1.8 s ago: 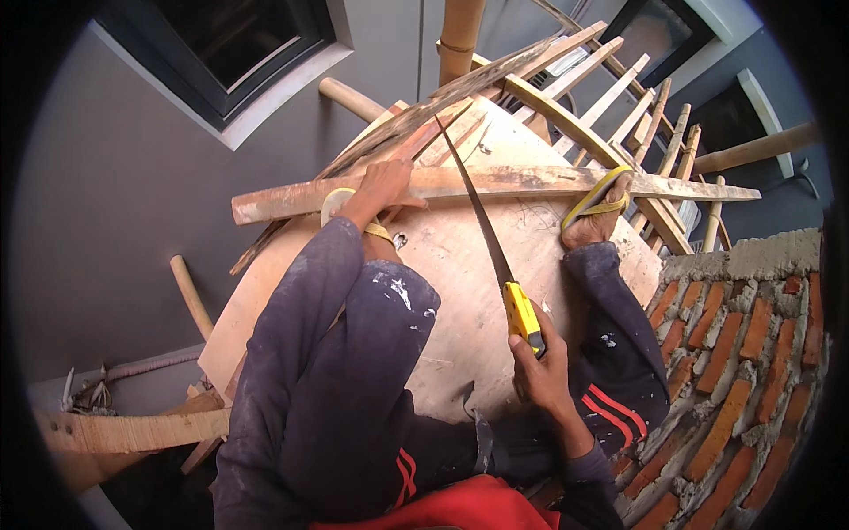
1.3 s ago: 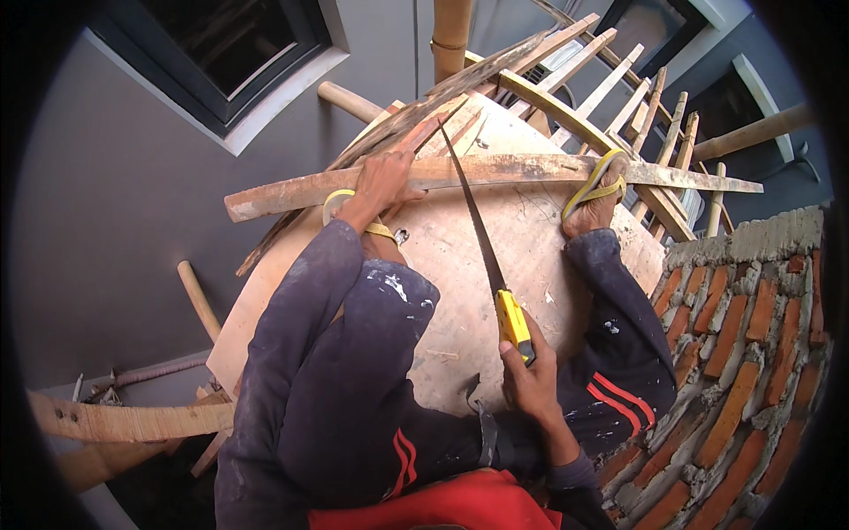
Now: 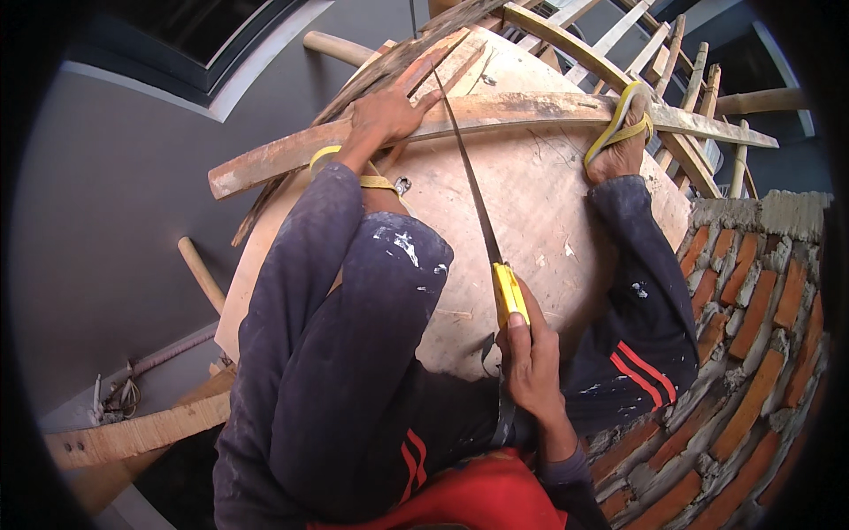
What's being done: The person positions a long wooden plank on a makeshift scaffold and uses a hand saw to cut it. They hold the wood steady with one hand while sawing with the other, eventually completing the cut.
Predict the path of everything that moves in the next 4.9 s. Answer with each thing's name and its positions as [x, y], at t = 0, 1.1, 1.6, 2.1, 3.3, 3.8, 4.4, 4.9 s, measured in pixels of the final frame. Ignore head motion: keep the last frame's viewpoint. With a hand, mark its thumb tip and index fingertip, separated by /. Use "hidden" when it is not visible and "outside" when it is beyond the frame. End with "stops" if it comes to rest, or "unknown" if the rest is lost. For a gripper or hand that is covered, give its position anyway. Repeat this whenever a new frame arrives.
yellow-handled hand saw: [488, 238] [491, 217] [484, 179] [477, 170] [491, 244] [483, 221] [479, 147] [471, 137]
long wooden plank: [497, 111] [488, 114] [510, 116] [514, 119] [492, 112] [486, 110] [509, 120] [511, 115]
left hand: [440, 97]/[426, 59] [435, 99]/[392, 122] [440, 95]/[404, 113] [445, 96]/[406, 116] [429, 99]/[395, 118] [423, 98]/[388, 116] [449, 99]/[416, 107] [444, 94]/[406, 106]
right hand: [514, 317]/[515, 277] [510, 289]/[514, 253] [492, 239]/[497, 214] [488, 214]/[495, 192] [503, 310]/[509, 272] [505, 291]/[506, 256] [492, 195]/[498, 174] [480, 177]/[487, 155]

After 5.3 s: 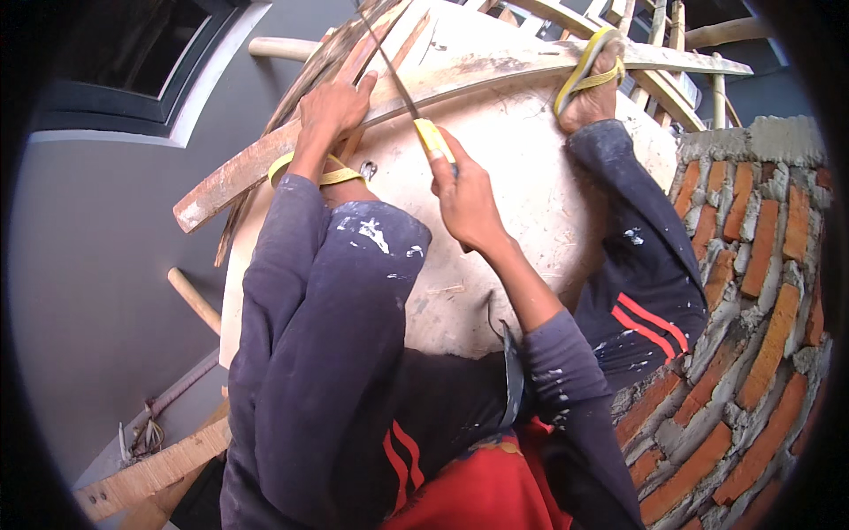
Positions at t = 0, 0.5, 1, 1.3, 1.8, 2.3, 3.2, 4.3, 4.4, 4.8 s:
yellow-handled hand saw: [414, 114] [448, 194] [449, 190] [446, 192] [447, 198] [446, 188] hidden [446, 189] stops
long wooden plank: [451, 77] [440, 80] [443, 76] [453, 72] [468, 68] [451, 74] stops
left hand: [375, 74]/[345, 99] [375, 74]/[345, 103] [376, 83]/[347, 90] [376, 80]/[347, 95] [366, 80]/[337, 104] [377, 85]/[346, 93] [373, 77]/[343, 116] [379, 82]/[352, 66] [379, 82]/[352, 68] [379, 86]/[342, 131]
right hand: [434, 157]/[438, 132] [485, 270]/[484, 225] [479, 286]/[494, 232] [472, 282]/[487, 231] stops

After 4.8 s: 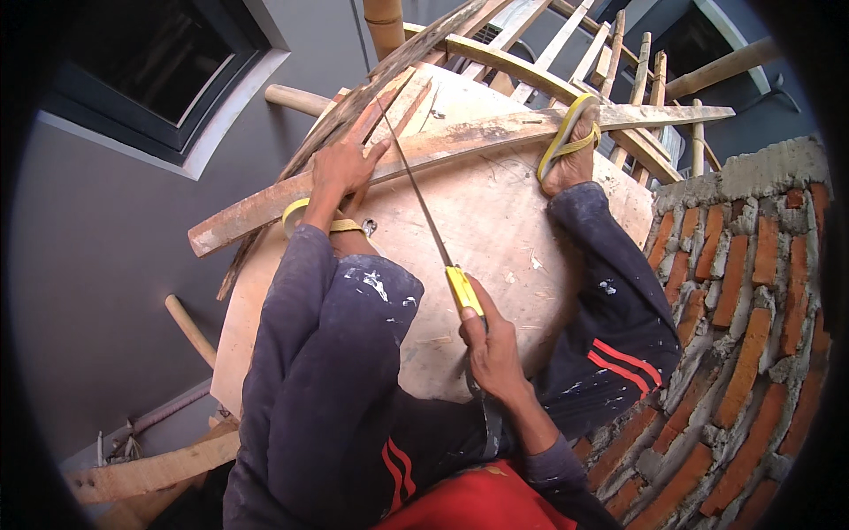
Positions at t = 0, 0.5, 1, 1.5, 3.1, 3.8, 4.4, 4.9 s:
yellow-handled hand saw: [440, 246] [431, 206] [432, 194] [423, 201] [416, 186] [461, 190] [447, 212] [444, 226]
left hand: [390, 148]/[354, 185] [392, 144]/[375, 104] [400, 145]/[364, 158] [396, 144]/[358, 152] [389, 149]/[360, 159] [395, 172]/[364, 147] [365, 174]/[365, 141] [365, 175]/[366, 141]
right hand: [466, 312]/[468, 277] [452, 258]/[456, 234] [452, 243]/[456, 218] [443, 259]/[449, 227] [432, 239]/[439, 210] [483, 256]/[489, 225] [483, 280]/[480, 249] [473, 295]/[475, 265]

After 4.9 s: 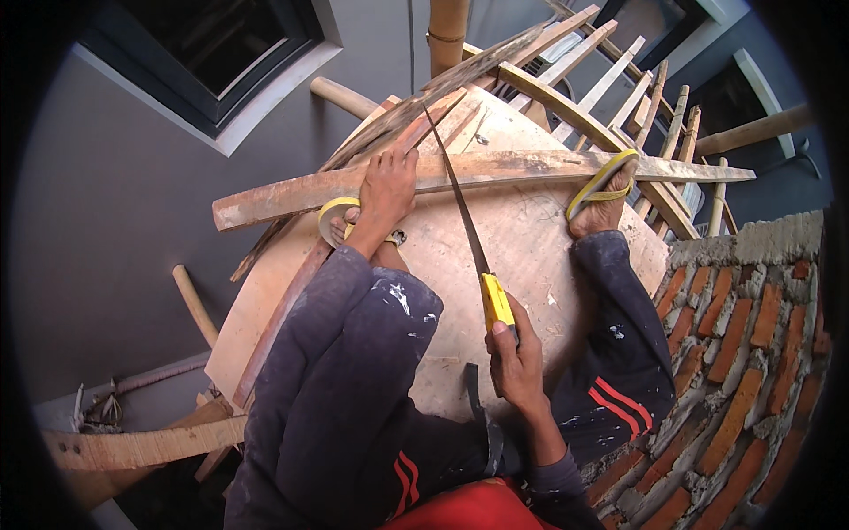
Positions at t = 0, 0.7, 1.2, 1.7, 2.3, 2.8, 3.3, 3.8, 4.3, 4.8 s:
yellow-handled hand saw: [479, 254] [467, 226] [466, 220] [470, 224] [468, 228] [464, 248] [468, 277] [481, 296] [482, 285] [483, 296]
left hand: [405, 189]/[412, 156] [404, 198]/[411, 159] [403, 197]/[408, 159] [402, 196]/[409, 153] [398, 194]/[405, 161] [397, 193]/[403, 161] [391, 192]/[400, 156] [393, 197]/[398, 168] stops
right hand: [497, 324]/[501, 295] [479, 274]/[484, 249] [481, 276]/[484, 251] [481, 275]/[486, 251] [476, 287]/[483, 262] [478, 309]/[487, 280] [477, 326]/[485, 293] [490, 331]/[498, 298] [494, 335]/[500, 301] [497, 352]/[502, 321]

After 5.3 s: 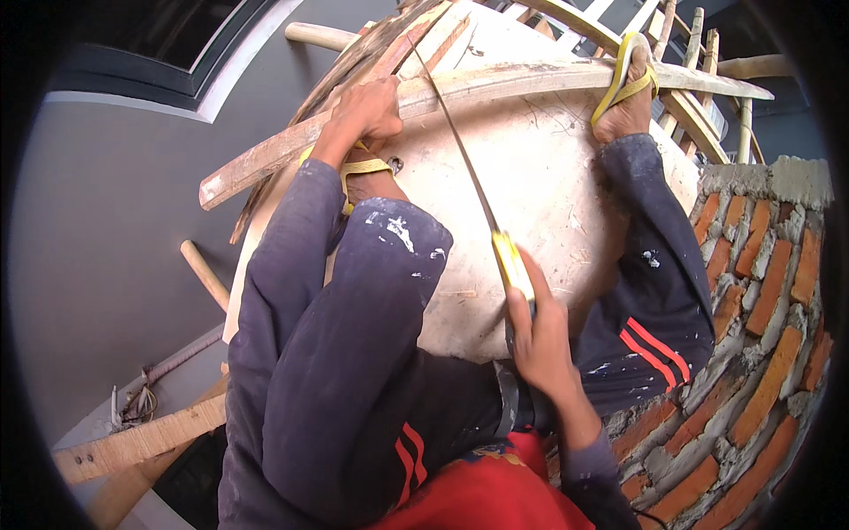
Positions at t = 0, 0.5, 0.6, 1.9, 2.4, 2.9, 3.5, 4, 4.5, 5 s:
yellow-handled hand saw: [487, 212] [486, 202] [466, 146] [490, 208] [482, 205] [483, 215] [467, 181] [457, 155] [462, 124] [454, 104]
long wooden plank: [487, 82] [486, 85] [490, 81] [481, 86] [492, 72] [484, 75] [480, 75] [479, 71] [505, 70] [499, 71]
left hand: [381, 120]/[385, 93] [382, 120]/[388, 90] [384, 120]/[390, 88] [395, 112]/[391, 86] [409, 108]/[381, 83] [406, 105]/[380, 81] [407, 109]/[383, 86] [408, 102]/[383, 83] [417, 101]/[391, 76] [422, 105]/[392, 79]
right hand: [504, 272]/[512, 231] [500, 258]/[507, 220] [486, 213]/[491, 182] [508, 270]/[515, 232] [504, 265]/[509, 228] [491, 266]/[502, 226] [486, 234]/[496, 203] [478, 206]/[487, 178] [471, 184]/[483, 158] [474, 159]/[481, 138]

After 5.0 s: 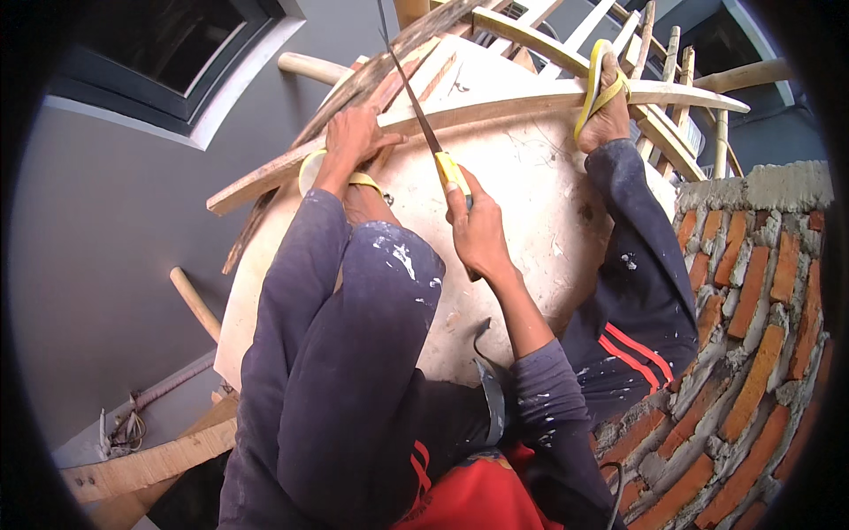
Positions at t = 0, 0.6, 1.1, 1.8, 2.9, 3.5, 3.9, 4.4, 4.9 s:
yellow-handled hand saw: [434, 144] [423, 149] [451, 214] [452, 226] [477, 242] [437, 158] [457, 240] [454, 237] [451, 214]
long wooden plank: [474, 107] [463, 105] [457, 107] [491, 102] [479, 106] [471, 103] [445, 108] [436, 105] [448, 107]
left hand: [402, 143]/[372, 117] [389, 148]/[370, 110] [387, 144]/[370, 115] [377, 141]/[365, 112] [386, 145]/[349, 128] [395, 141]/[366, 121] [379, 144]/[347, 126] [385, 147]/[352, 128] [387, 148]/[354, 128]
right hand: [453, 196]/[459, 175] [436, 193]/[446, 171] [474, 279]/[481, 246] [454, 285]/[470, 249] [474, 283]/[476, 251] [454, 207]/[456, 182] [475, 288]/[476, 254] [472, 281]/[473, 248] [468, 266]/[470, 239]

